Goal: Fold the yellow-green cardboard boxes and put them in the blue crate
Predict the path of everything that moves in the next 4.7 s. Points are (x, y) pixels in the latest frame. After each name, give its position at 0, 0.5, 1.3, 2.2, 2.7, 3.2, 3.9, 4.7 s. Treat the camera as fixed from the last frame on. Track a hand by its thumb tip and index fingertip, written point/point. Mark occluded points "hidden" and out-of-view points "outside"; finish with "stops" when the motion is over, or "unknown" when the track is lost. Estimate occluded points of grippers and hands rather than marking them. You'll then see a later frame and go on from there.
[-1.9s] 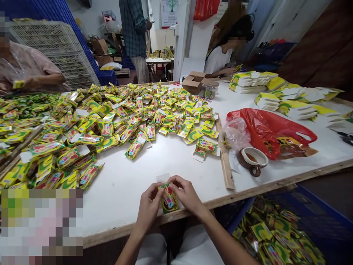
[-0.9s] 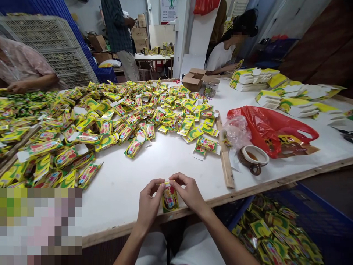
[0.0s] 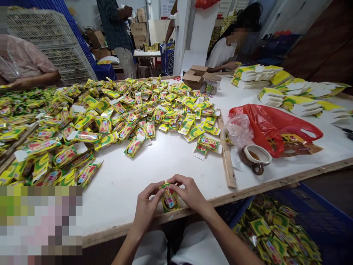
yellow-green cardboard box: (133, 146) (135, 144) (166, 197) (164, 200) (164, 201) hidden hidden hidden
yellow-green cardboard box: hidden hidden (108, 150) (108, 150) (108, 150) (108, 149) (172, 197) (176, 196)
left hand: (165, 189)/(167, 183) (137, 149)/(129, 141) (163, 192)/(162, 181) (160, 185)/(159, 183) (161, 192)/(162, 190) (112, 147)/(95, 147) (167, 187)/(170, 180) (171, 182)/(172, 181)
right hand: (169, 183)/(166, 184) (233, 193)/(231, 189) (170, 184)/(168, 185) (164, 181)/(162, 183) (163, 187)/(160, 188) (244, 197)/(242, 193) (174, 184)/(171, 178) (176, 179)/(174, 181)

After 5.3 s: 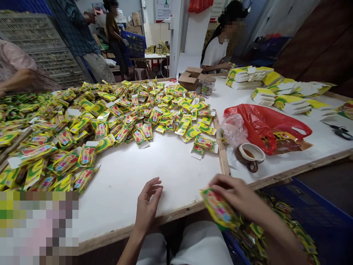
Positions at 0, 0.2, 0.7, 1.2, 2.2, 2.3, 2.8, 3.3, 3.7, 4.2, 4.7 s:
yellow-green cardboard box: (205, 142) (205, 142) (177, 185) (167, 198) (166, 199) (166, 198) (166, 199) (165, 199) (166, 198) (166, 198) (168, 201)
left hand: (162, 188)/(161, 180) (166, 190)/(167, 186) (159, 184)/(154, 174) (164, 190)/(165, 185) (162, 187)/(163, 185) (162, 187)/(163, 185) (162, 189)/(164, 185) (162, 190)/(162, 184) (162, 186)/(164, 186) (159, 186)/(162, 185) (165, 193)/(165, 190)
right hand: (210, 187)/(208, 193) (221, 164)/(220, 163) (188, 171)/(186, 174) (172, 185)/(168, 182) (167, 182)/(165, 184) (166, 182)/(165, 184) (166, 182)/(165, 185) (167, 182)/(165, 185) (168, 182)/(164, 185) (166, 184)/(161, 185) (169, 189)/(165, 189)

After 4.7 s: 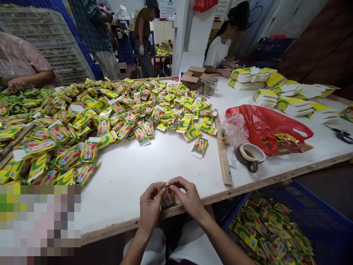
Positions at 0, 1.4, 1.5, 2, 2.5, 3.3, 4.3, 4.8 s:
yellow-green cardboard box: (200, 146) (165, 195) (164, 196) (161, 198) (164, 197) hidden hidden hidden
yellow-green cardboard box: (85, 174) (85, 174) (85, 174) (85, 174) (85, 174) (155, 188) (160, 198) (161, 199)
left hand: (166, 190)/(167, 187) (162, 188)/(160, 178) (161, 187)/(161, 183) (158, 184)/(159, 182) (154, 186)/(156, 182) (158, 190)/(149, 178) (156, 185)/(158, 184) (155, 189)/(159, 186)
right hand: (170, 186)/(166, 185) (169, 184)/(166, 182) (167, 182)/(164, 186) (162, 181)/(159, 181) (166, 183)/(163, 184) (162, 187)/(163, 178) (161, 183)/(158, 183) (163, 187)/(161, 188)

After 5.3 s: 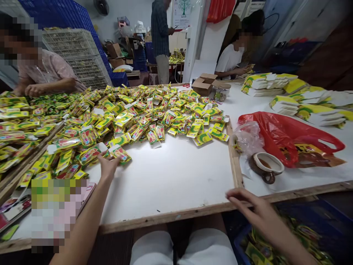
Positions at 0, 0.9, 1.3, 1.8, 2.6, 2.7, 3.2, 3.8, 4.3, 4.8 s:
yellow-green cardboard box: (120, 154) (179, 193) (181, 194) (255, 213) hidden hidden hidden hidden hidden hidden
yellow-green cardboard box: (153, 138) (153, 138) (153, 138) (153, 138) (177, 179) (174, 185) (173, 197) (172, 197) (213, 201) hidden
yellow-green cardboard box: (89, 155) (89, 155) (89, 155) (89, 155) (89, 155) (89, 155) (89, 155) (89, 155) (89, 155) (116, 168)
left hand: (121, 155)/(108, 150) (173, 184)/(175, 185) (172, 182)/(174, 182) (156, 158)/(154, 151) (170, 164)/(170, 170) (171, 175)/(170, 178) (168, 187)/(170, 182) (168, 182)/(169, 183) (152, 171)/(151, 163) unknown
right hand: (233, 200)/(229, 199) (177, 184)/(175, 186) (177, 180)/(176, 183) (247, 196)/(247, 196) (178, 181)/(181, 173) (179, 182)/(180, 177) (177, 183)/(175, 179) (174, 181)/(173, 184) (215, 187)/(211, 188) (205, 193)/(201, 193)

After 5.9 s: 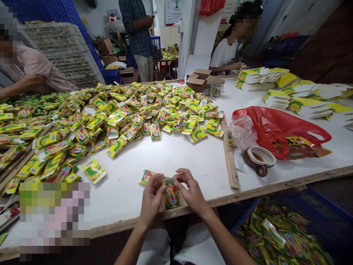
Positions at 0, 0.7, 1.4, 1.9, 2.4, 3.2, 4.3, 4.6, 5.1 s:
yellow-green cardboard box: (150, 178) (150, 178) (163, 180) (169, 195) (169, 195) (220, 199) hidden hidden hidden
yellow-green cardboard box: (94, 172) (94, 172) (94, 172) (94, 172) (94, 172) (94, 172) (167, 195) stops
left hand: (166, 185)/(166, 178) (168, 186)/(170, 183) (158, 182)/(158, 181) (166, 187)/(167, 185) (167, 186)/(168, 183) (129, 177)/(124, 166) (162, 186)/(163, 182) (165, 186)/(166, 184) (164, 187)/(167, 185)
right hand: (176, 182)/(173, 178) (174, 183)/(171, 185) (190, 185)/(186, 179) (174, 183)/(172, 185) (172, 184)/(169, 183) (219, 184)/(216, 184) (172, 181)/(169, 181) (170, 184)/(168, 184) (170, 184)/(167, 185)

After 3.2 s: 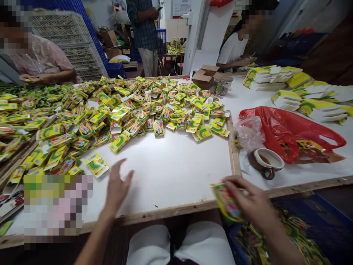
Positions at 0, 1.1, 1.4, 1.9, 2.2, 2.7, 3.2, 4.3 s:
yellow-green cardboard box: (97, 165) (171, 194) (172, 195) (172, 195) (251, 214) hidden hidden hidden
yellow-green cardboard box: (120, 141) (120, 141) (120, 141) (120, 141) (120, 141) (164, 178) (173, 194) (173, 194)
left hand: (133, 173)/(128, 162) (166, 185)/(167, 180) (169, 185)/(170, 182) (168, 186)/(171, 184) (137, 154)/(129, 145) (159, 177)/(151, 163) (168, 182)/(167, 176) (168, 181)/(170, 181)
right hand: (226, 187)/(222, 186) (177, 181)/(174, 180) (175, 183)/(172, 183) (174, 183)/(170, 184) (238, 193)/(236, 192) (184, 182)/(182, 176) (176, 179)/(173, 175) (174, 179)/(172, 181)

